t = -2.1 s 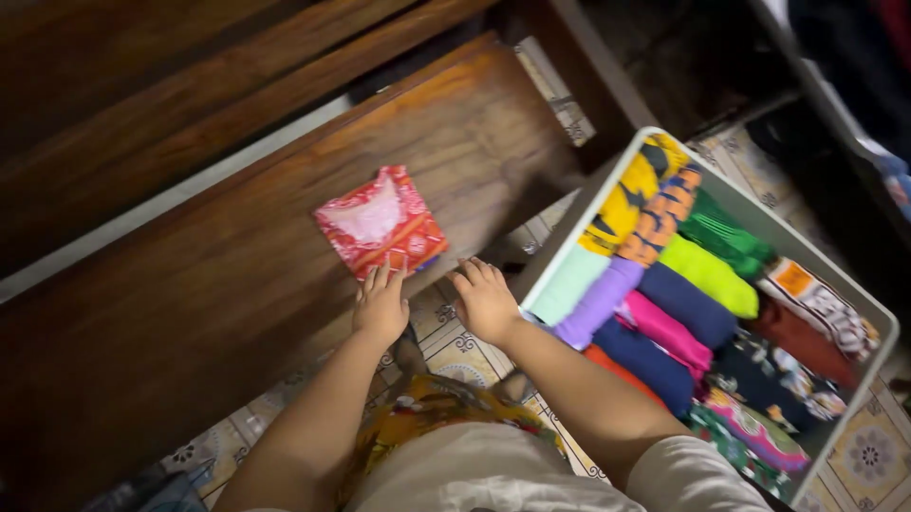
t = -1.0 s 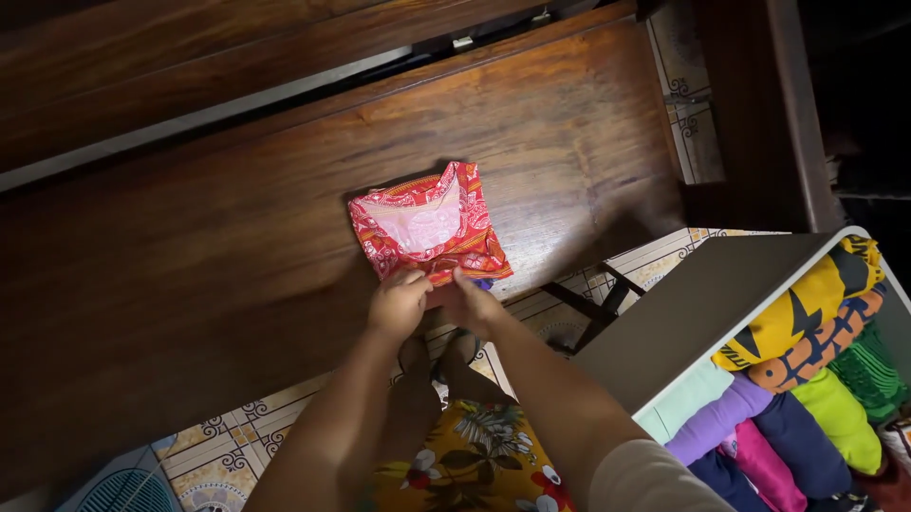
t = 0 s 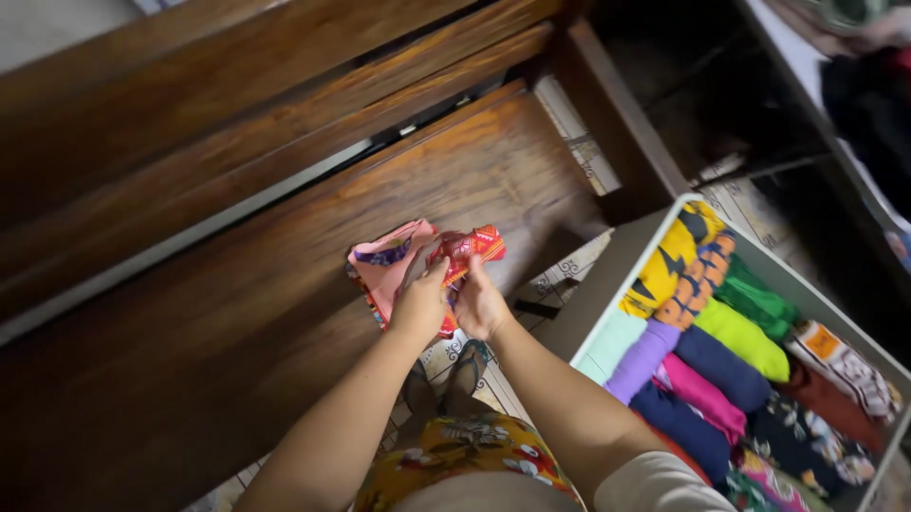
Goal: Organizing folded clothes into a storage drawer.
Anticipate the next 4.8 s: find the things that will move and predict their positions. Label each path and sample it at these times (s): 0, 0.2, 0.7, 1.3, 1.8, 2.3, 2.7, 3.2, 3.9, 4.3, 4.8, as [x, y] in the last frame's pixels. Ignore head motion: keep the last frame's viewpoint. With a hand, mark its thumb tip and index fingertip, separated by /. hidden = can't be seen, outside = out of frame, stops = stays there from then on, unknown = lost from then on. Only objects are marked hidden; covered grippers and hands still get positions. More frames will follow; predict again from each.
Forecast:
red patterned shirt: [458, 253] [487, 270] [624, 325] [733, 425] [757, 454] [758, 485] [781, 482] [767, 481] [776, 473] [753, 488] [708, 478]
left hand: [441, 285]/[445, 255] [486, 301]/[494, 271] [671, 417]/[702, 383] outside outside outside outside outside [852, 511]/[838, 474] [837, 490]/[838, 504] [776, 486]/[767, 497]
right hand: [472, 256]/[442, 252] [552, 268]/[486, 257] [760, 376]/[683, 322] [873, 509]/[794, 436] outside/[814, 472] outside/[828, 488] outside/[850, 497] outside/[854, 496] outside/[852, 488] outside/[862, 493] [825, 493]/[786, 467]

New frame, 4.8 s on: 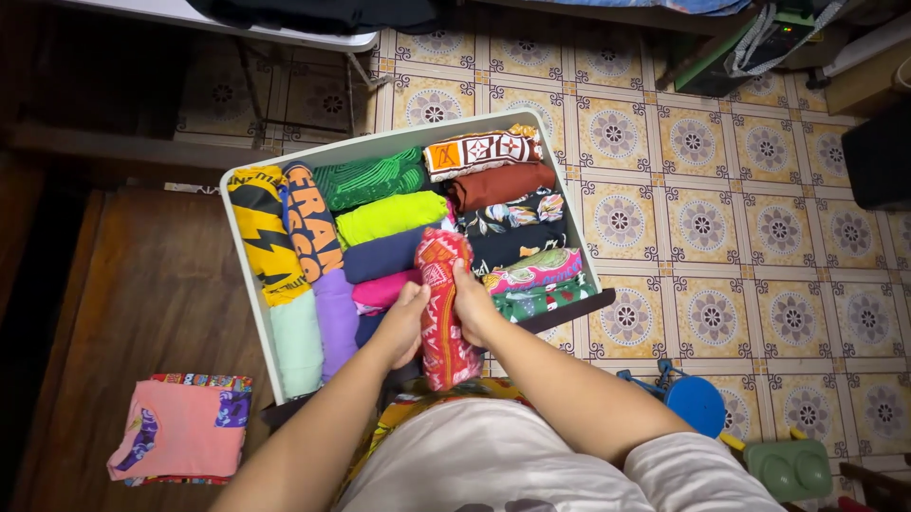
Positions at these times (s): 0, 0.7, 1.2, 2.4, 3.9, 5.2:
red patterned shirt: [444, 307] [392, 291] [398, 272] [407, 266] [377, 273] [362, 276]
left hand: [428, 286]/[437, 296] [379, 277]/[373, 272] [392, 264]/[397, 249] [394, 265]/[393, 237] [374, 325]/[371, 318] [376, 325]/[377, 307]
right hand: [462, 260]/[443, 263] [401, 284]/[402, 266] [403, 322]/[395, 280] [407, 328]/[398, 311] [399, 335]/[396, 318] [404, 348]/[385, 328]

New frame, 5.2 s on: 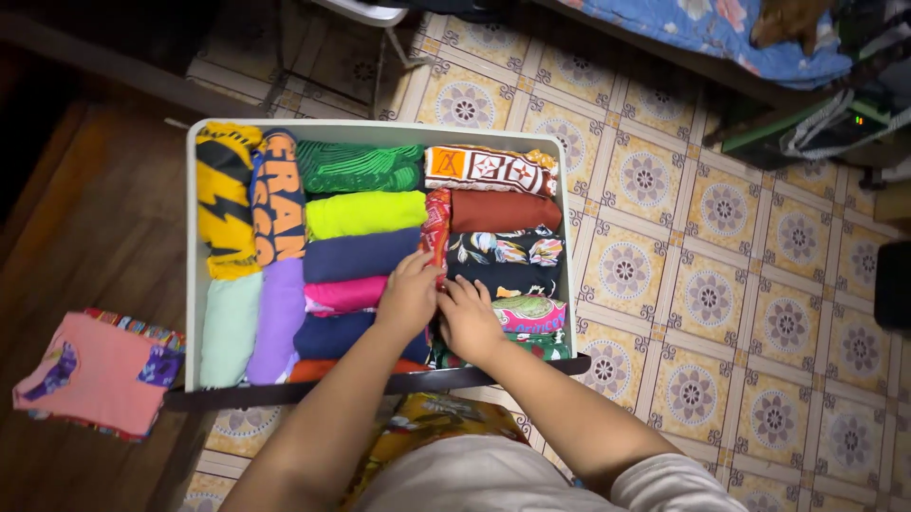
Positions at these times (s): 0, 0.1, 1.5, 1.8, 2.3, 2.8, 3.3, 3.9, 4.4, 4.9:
red patterned shirt: [436, 235] [497, 316] stops
salmon pink shirt with purple trim: [100, 374] [100, 374] [100, 374] [100, 374] outside outside outside outside [187, 469] [426, 445]
left hand: [430, 288]/[440, 273] [409, 297]/[418, 280] [132, 337]/[143, 318] [141, 330]/[142, 309] [97, 318]/[107, 299] [79, 336]/[125, 312] outside/[31, 278] [64, 301]/[127, 269] [252, 294]/[322, 278] [360, 297]/[412, 284]
right hand: [444, 322]/[437, 295] [432, 325]/[424, 288] [163, 317]/[152, 310] [154, 315]/[149, 316] [127, 292]/[104, 285] [92, 286]/[72, 278] [88, 339]/[69, 328] [127, 375]/[96, 348] [311, 393]/[295, 360] [410, 400]/[396, 376]

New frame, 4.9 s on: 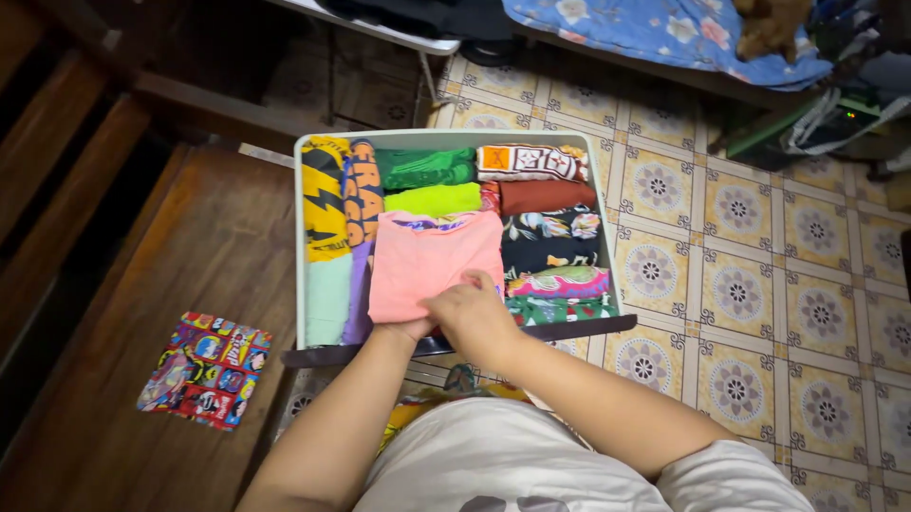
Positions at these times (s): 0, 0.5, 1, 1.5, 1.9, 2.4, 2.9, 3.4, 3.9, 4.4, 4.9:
salmon pink shirt with purple trim: [436, 263] [455, 269] [453, 262] [446, 260] [445, 255] [440, 263] [444, 258] [449, 281] [478, 284] [488, 316] [484, 358]
left hand: [377, 257]/[422, 238] [395, 251]/[453, 242] [410, 247]/[462, 236] [402, 254]/[459, 242] [398, 252]/[462, 245] [396, 260]/[461, 251] [401, 264]/[462, 252] [441, 270]/[461, 264] [460, 269]/[464, 265] [462, 325]/[460, 322] [459, 311]/[458, 307]
right hand: [444, 326]/[425, 307] [455, 311]/[445, 298] [457, 297]/[448, 274] [464, 287]/[460, 279] [457, 296]/[460, 263] [460, 290]/[466, 268] [459, 292]/[470, 254] [466, 291]/[469, 272] [485, 288]/[495, 267] [495, 310]/[505, 300] [483, 351]/[497, 334]

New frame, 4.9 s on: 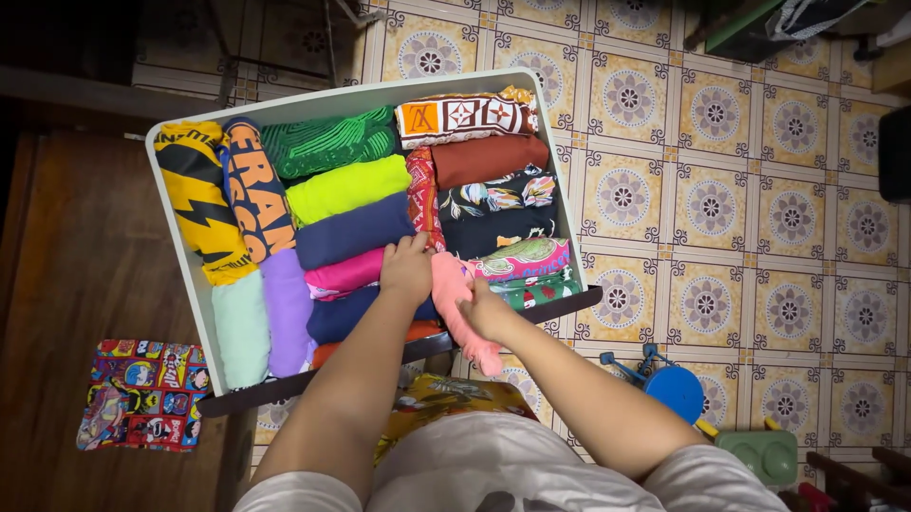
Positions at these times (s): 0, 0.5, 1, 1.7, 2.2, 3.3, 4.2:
salmon pink shirt with purple trim: [460, 306] [434, 291] [417, 286] [412, 287] [408, 284] [404, 280] [399, 282]
left hand: [430, 262]/[429, 258] [428, 287]/[424, 277] [431, 318]/[419, 279] [431, 326]/[411, 274] [437, 324]/[443, 273] [427, 309]/[434, 298] [438, 312]/[440, 272]
right hand: [458, 301]/[472, 281] [435, 279]/[447, 263] [438, 302]/[440, 268] [438, 308]/[436, 275] [451, 302]/[445, 259] [450, 315]/[438, 283] [458, 304]/[453, 278]

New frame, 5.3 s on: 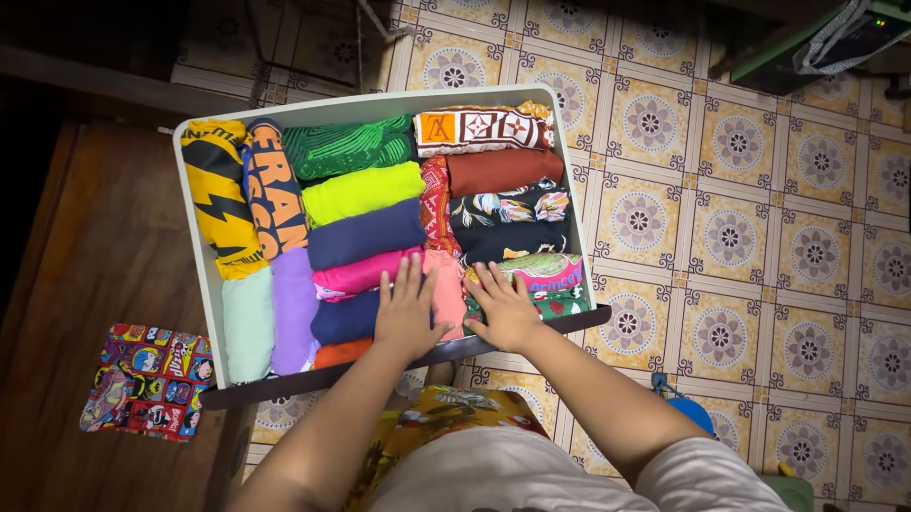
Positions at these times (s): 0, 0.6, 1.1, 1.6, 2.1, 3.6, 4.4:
left hand: [450, 329]/[431, 269] [404, 301]/[403, 279] [369, 293]/[363, 262] [371, 293]/[358, 263] [381, 289]/[366, 238] [140, 379]/[122, 356] [138, 371]/[143, 349]
right hand: [468, 323]/[464, 279] [450, 314]/[454, 287] [395, 285]/[411, 264] [402, 286]/[424, 262] [397, 287]/[412, 240] [167, 353]/[127, 335] [174, 317]/[154, 320]

